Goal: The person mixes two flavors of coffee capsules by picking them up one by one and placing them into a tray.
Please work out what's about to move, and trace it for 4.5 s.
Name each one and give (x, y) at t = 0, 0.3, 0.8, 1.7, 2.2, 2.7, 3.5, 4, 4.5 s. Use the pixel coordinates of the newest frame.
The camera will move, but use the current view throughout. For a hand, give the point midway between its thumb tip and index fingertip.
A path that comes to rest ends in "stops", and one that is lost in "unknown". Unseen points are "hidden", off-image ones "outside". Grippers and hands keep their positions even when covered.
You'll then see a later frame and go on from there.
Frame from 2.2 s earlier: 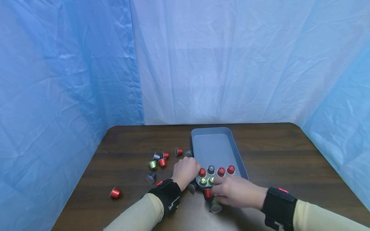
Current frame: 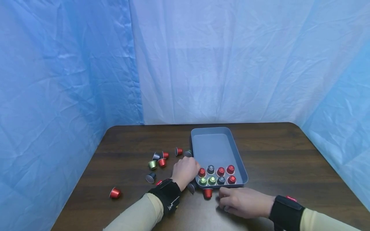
green coffee capsule: hidden hidden (229, 205) (231, 200) (234, 191) (234, 175) (228, 159) stops
right hand: (220, 211) (220, 212) (221, 208) (224, 203) (227, 196) (227, 181) (224, 162) stops

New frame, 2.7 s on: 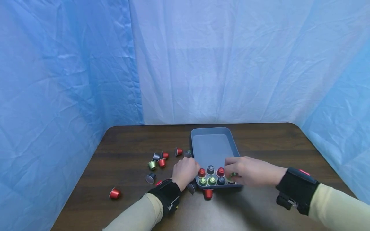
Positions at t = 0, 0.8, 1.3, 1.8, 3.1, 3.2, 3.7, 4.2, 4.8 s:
green coffee capsule: (234, 176) (228, 159) (228, 161) (229, 161) hidden hidden (229, 161) stops
right hand: (227, 181) (224, 162) (223, 161) (224, 163) (211, 172) (210, 173) (208, 182) (206, 196) (206, 197)

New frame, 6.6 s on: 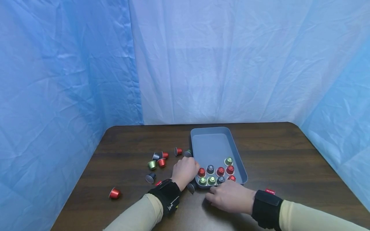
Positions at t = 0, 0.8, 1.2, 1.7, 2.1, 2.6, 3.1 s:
red coffee capsule: hidden hidden (213, 205) (215, 192) (216, 178) (217, 162) (218, 158)
right hand: (208, 204) (206, 205) (209, 207) (212, 196) (213, 181) (214, 168) (215, 163)

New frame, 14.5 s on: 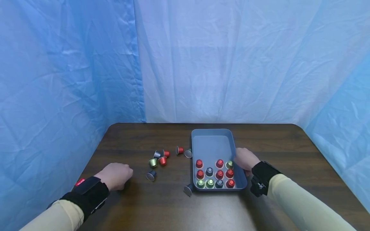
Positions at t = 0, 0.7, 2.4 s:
left hand: (124, 182) (150, 163) (209, 161)

